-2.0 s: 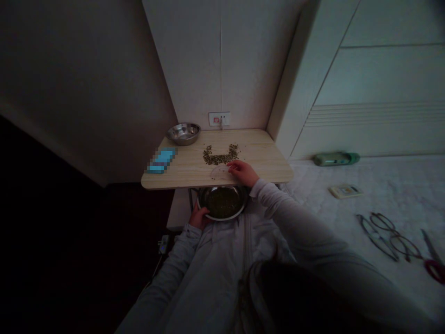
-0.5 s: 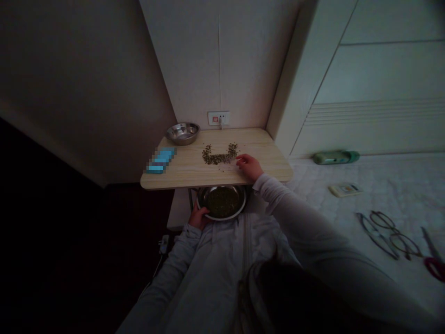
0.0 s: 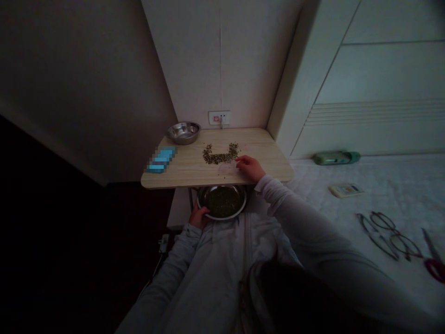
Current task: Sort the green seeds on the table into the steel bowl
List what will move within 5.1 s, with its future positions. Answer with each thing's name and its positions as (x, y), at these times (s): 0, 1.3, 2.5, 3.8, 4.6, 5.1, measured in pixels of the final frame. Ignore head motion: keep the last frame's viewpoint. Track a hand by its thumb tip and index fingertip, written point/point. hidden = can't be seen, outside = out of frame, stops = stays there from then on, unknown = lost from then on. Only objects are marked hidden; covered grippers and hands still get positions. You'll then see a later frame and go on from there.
clear plastic scraper: (227, 168) (238, 175) (229, 175) (238, 165) (234, 168) (232, 168)
right hand: (238, 166)/(235, 163) (247, 173)/(246, 171) (238, 172)/(235, 170) (246, 163)/(244, 160) (244, 165)/(241, 163) (243, 167)/(239, 164)

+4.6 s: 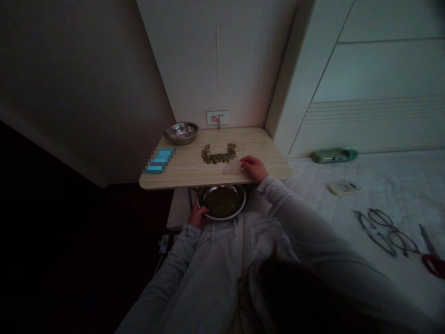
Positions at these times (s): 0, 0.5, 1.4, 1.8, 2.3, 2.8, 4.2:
clear plastic scraper: (232, 168) (231, 168) (229, 176) (212, 173) (211, 170) (239, 165) (246, 152)
right hand: (243, 165)/(240, 163) (241, 166)/(238, 163) (238, 171)/(235, 170) (220, 176)/(217, 176) (217, 173)/(213, 173) (245, 170)/(241, 170) (255, 156)/(252, 154)

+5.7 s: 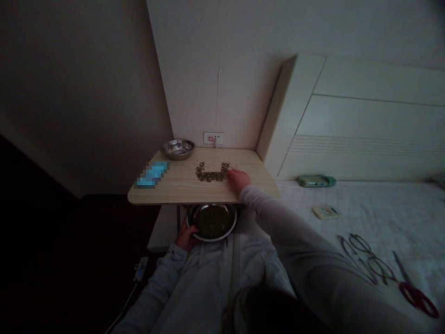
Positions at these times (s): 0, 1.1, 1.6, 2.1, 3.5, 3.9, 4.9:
clear plastic scraper: (232, 168) (250, 183) (241, 193) (238, 190) (233, 191) (230, 191) (228, 195)
right hand: (228, 176)/(227, 176) (257, 186)/(256, 186) (251, 195)/(249, 194) (246, 191)/(245, 190) (241, 188)/(239, 189) (240, 189)/(238, 189) (237, 193)/(235, 194)

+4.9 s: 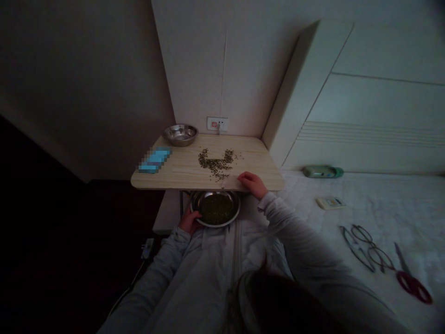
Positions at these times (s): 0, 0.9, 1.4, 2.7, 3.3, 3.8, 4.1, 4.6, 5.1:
clear plastic scraper: (231, 183) (241, 177) (236, 181) (225, 173) (224, 173) (224, 174) (223, 173) (222, 166) (220, 171)
right hand: (240, 181)/(238, 181) (251, 176)/(249, 177) (245, 180)/(243, 181) (235, 172)/(232, 174) (234, 173)/(231, 174) (233, 174)/(230, 176) (233, 172)/(230, 173) (231, 167)/(227, 166) (229, 170)/(225, 170)

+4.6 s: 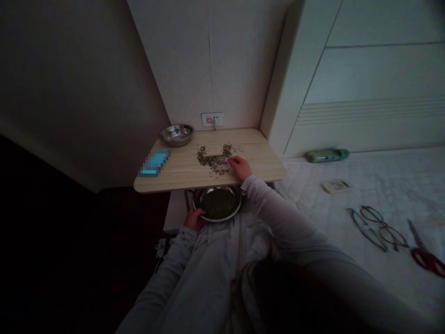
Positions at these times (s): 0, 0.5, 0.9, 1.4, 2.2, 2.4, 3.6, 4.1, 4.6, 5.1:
clear plastic scraper: (221, 161) (220, 167) (218, 171) (219, 171) (217, 177) (216, 178) (217, 178) (231, 164) (228, 166) (228, 167)
right hand: (230, 162)/(227, 161) (228, 165)/(225, 165) (227, 167)/(224, 168) (227, 169)/(223, 169) (225, 172)/(224, 173) (225, 173)/(223, 175) (226, 171)/(224, 174) (239, 163)/(238, 164) stops

